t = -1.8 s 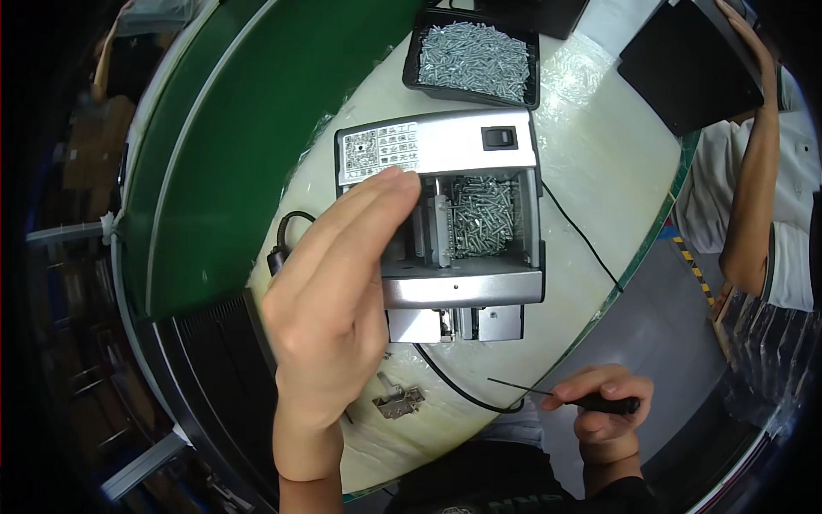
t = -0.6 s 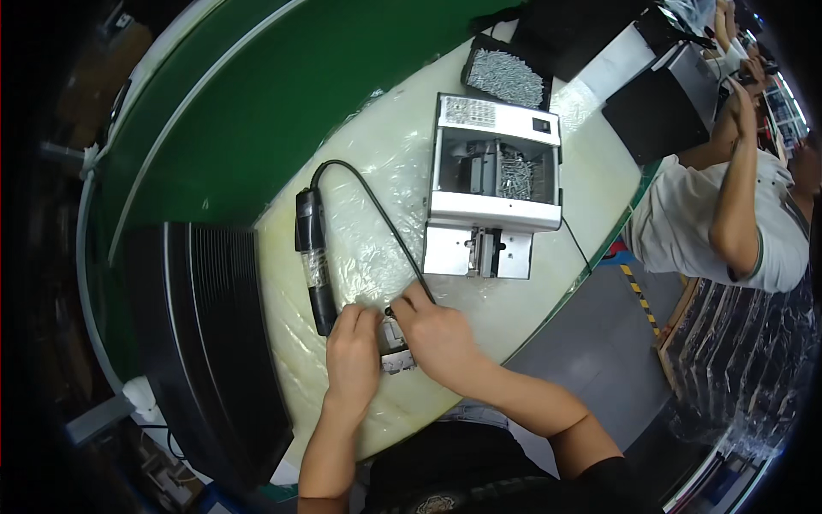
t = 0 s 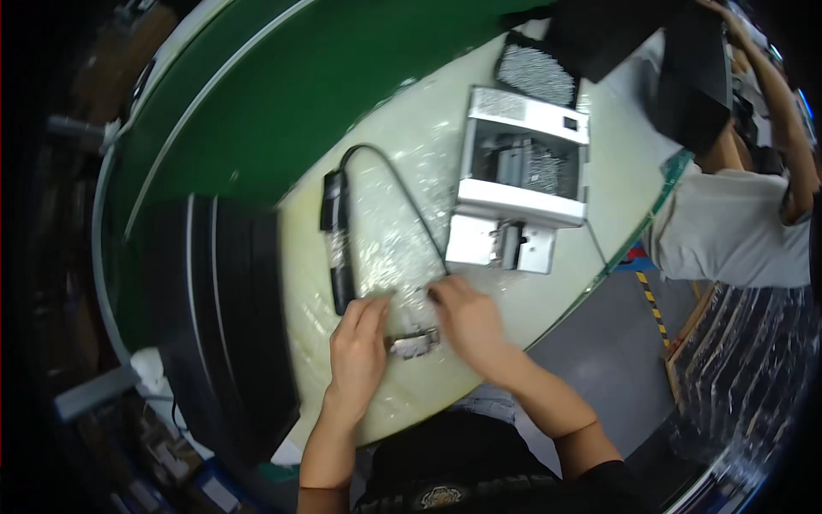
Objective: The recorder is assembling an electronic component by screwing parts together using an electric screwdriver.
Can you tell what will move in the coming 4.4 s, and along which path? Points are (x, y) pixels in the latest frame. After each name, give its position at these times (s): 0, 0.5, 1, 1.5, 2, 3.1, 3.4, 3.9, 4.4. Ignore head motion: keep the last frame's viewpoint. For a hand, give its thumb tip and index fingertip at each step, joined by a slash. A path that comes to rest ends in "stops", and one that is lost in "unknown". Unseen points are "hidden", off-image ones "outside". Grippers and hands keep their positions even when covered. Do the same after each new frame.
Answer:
black-handled manual screwdriver: (434, 296) (440, 341) (501, 343) (533, 301) (538, 284) (544, 261) stops
small metal bracket assembly: (412, 343) (409, 341) (468, 333) (506, 284) (514, 265) (511, 242) (512, 248) (510, 238) (517, 233)
left hand: (381, 317)/(384, 301) (390, 357)/(384, 332) (438, 338)/(442, 311) (467, 302)/(476, 270) (469, 287)/(481, 251) (475, 261)/(475, 232) (476, 269)/(476, 240) (476, 263)/(475, 240) (471, 255)/(469, 237)
right hand: (438, 302)/(436, 288) (426, 354)/(431, 327) (482, 351)/(491, 318) (509, 310)/(524, 275) (515, 293)/(530, 258) (523, 268)/(537, 238) (521, 275)/(534, 243) stops

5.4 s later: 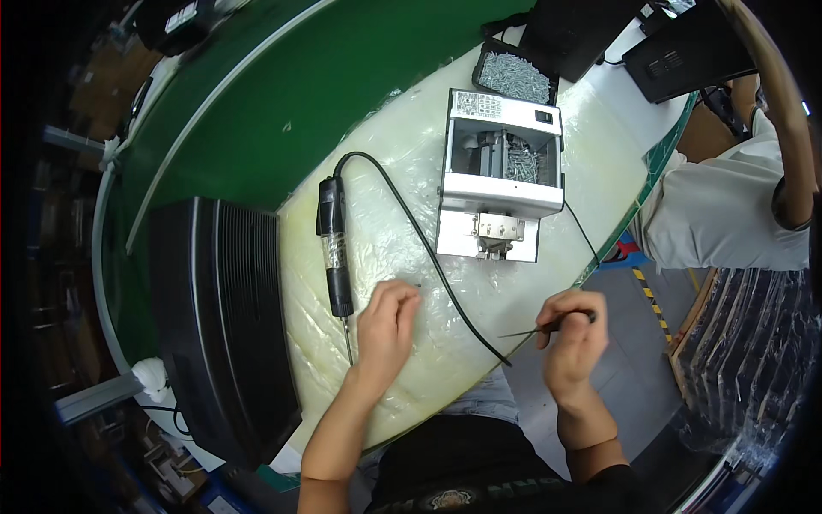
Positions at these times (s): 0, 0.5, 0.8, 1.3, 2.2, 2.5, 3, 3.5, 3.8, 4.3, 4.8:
black-handled manual screwdriver: (550, 328) (548, 361) (549, 356) (511, 221) (490, 206) (492, 215) (478, 228) hidden hidden hidden hidden
tiny dark screw: hidden (471, 341) (477, 339) hidden hidden (470, 235) hidden hidden hidden hidden hidden
left hand: (418, 299)/(415, 294) (468, 332)/(463, 325) (473, 333)/(466, 326) (461, 230)/(462, 224) (450, 271)/(463, 236) (453, 266)/(469, 235) (449, 266)/(470, 233) (449, 259)/(459, 237) (463, 248)/(458, 244) (474, 250)/(467, 244) (470, 250)/(465, 245)
right hand: (552, 318)/(554, 311) (561, 388)/(577, 345) (548, 367)/(568, 343) (493, 234)/(502, 208) (499, 225)/(495, 205) (514, 225)/(507, 211) (519, 226)/(510, 207) (507, 218)/(504, 189) (498, 215)/(495, 179) (508, 219)/(506, 184) (507, 207)/(503, 183)

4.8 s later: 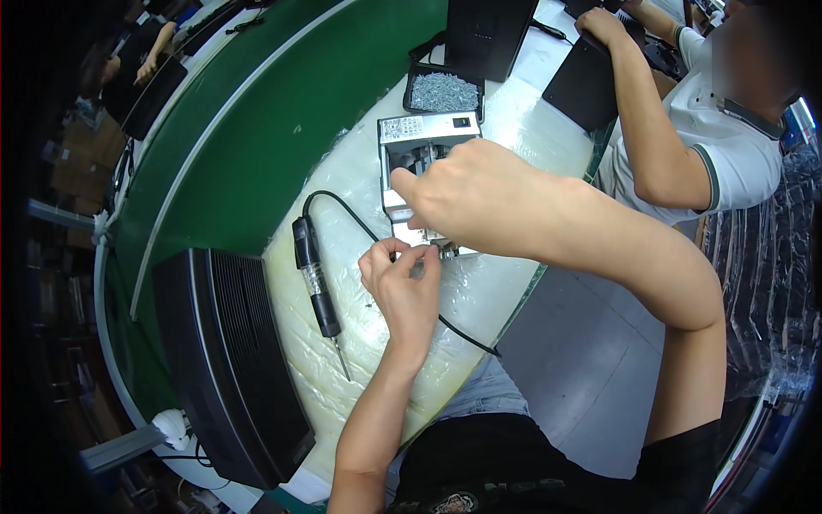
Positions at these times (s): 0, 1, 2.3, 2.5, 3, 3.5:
black-handled manual screwdriver: hidden hidden (425, 216) (432, 210) (443, 319) (452, 328)
tiny dark screw: hidden hidden hidden hidden (390, 322) (406, 312)
left hand: (430, 256)/(425, 252) (433, 256)/(430, 252) (367, 314)/(363, 302) (373, 315)/(373, 304) (392, 321)/(388, 317) (406, 311)/(402, 306)
right hand: (440, 207)/(430, 188) (454, 224)/(444, 198) (431, 231)/(440, 200) (435, 225)/(442, 200) (453, 331)/(457, 315) (461, 348)/(463, 331)

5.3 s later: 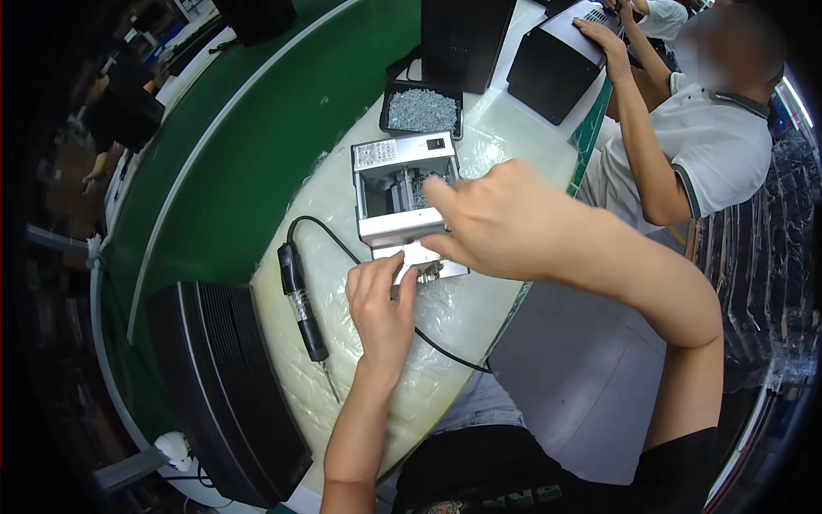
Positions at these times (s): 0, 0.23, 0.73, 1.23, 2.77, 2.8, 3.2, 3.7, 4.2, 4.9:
black-handled manual screwdriver: hidden (450, 225) (457, 223) (448, 233) (448, 233) (447, 234) (476, 220) (472, 312) (489, 306) (490, 242)
tiny dark screw: hidden hidden hidden hidden hidden hidden hidden (423, 314) (442, 306) (455, 255)
left hand: (412, 273)/(401, 257) (405, 273)/(398, 259) (363, 323)/(360, 312) (378, 320)/(375, 313) (411, 315)/(406, 310) (411, 314)/(407, 310) (415, 312)/(409, 306) (423, 313)/(419, 308) (435, 303)/(435, 298) (438, 271)/(445, 248)
right hand: (450, 231)/(463, 210) (456, 231)/(471, 204) (460, 226)/(479, 201) (460, 220)/(473, 201) (439, 231)/(470, 204) (439, 231)/(470, 205) (453, 226)/(476, 214) (467, 315)/(483, 300) (488, 317)/(501, 299) (481, 247)/(491, 236)

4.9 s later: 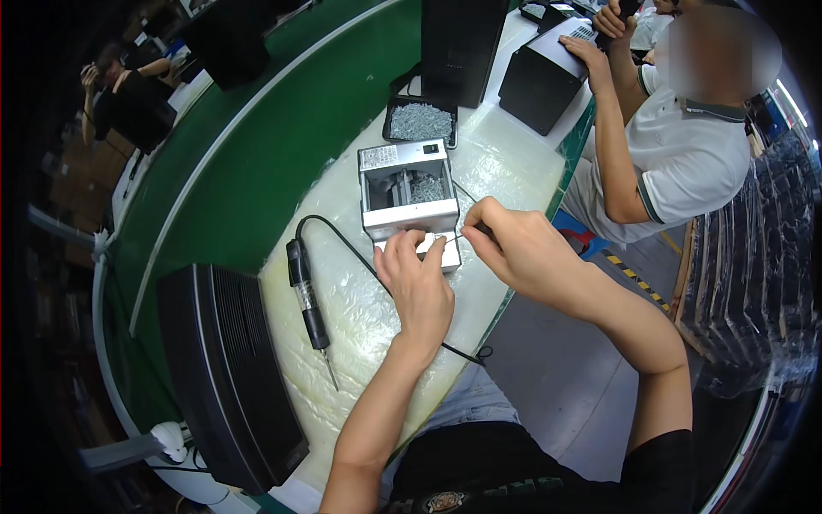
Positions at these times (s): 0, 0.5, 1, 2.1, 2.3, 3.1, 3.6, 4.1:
black-handled manual screwdriver: (477, 230) (467, 226) (444, 236) stops
left hand: (433, 264)/(439, 243) (385, 269)/(388, 248) (392, 275)/(397, 256) (411, 268)/(407, 265) stops
right hand: (469, 235)/(478, 225) (457, 230)/(470, 220) (454, 241)/(451, 232) (445, 239)/(465, 214) (444, 237)/(461, 210) (450, 241)/(464, 216) (448, 231)/(463, 209) (438, 240)/(458, 211)

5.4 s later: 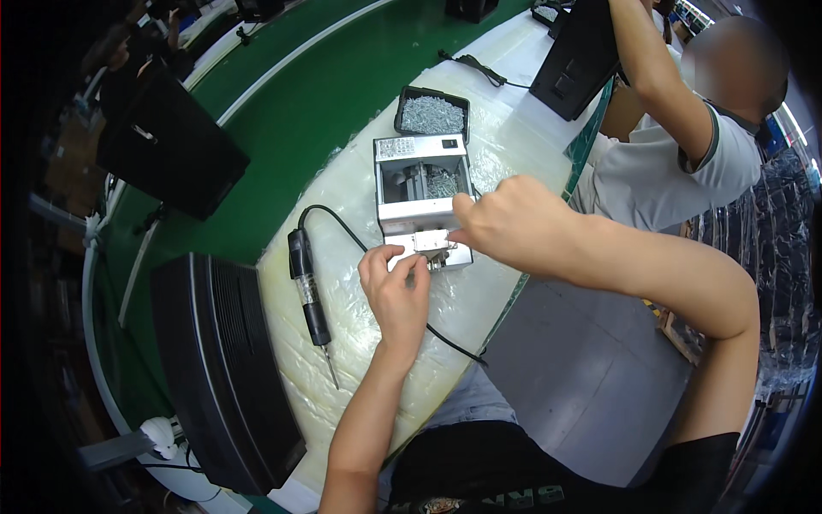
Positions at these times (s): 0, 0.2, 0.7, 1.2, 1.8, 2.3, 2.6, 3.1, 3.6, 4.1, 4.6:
black-handled manual screwdriver: (460, 233) (460, 234) (466, 234) (467, 235) (460, 238) (437, 232) (425, 224) (422, 228) (417, 235) hidden hidden
left hand: (421, 263)/(416, 259) (422, 264)/(417, 260) (425, 264)/(420, 260) (421, 265)/(418, 260) (415, 268)/(413, 263) (415, 273)/(415, 262) (415, 272)/(414, 262) (415, 274)/(413, 262) (413, 270)/(412, 261) (406, 238)/(382, 191) (400, 236)/(385, 173)
right hand: (463, 240)/(480, 215) (460, 239)/(484, 216) (468, 247)/(484, 220) (471, 246)/(484, 224) (466, 248)/(484, 235) (445, 240)/(455, 228) (433, 232)/(445, 221) (443, 238)/(435, 223) (443, 229)/(437, 217) (422, 236)/(411, 214) (404, 239)/(406, 206)

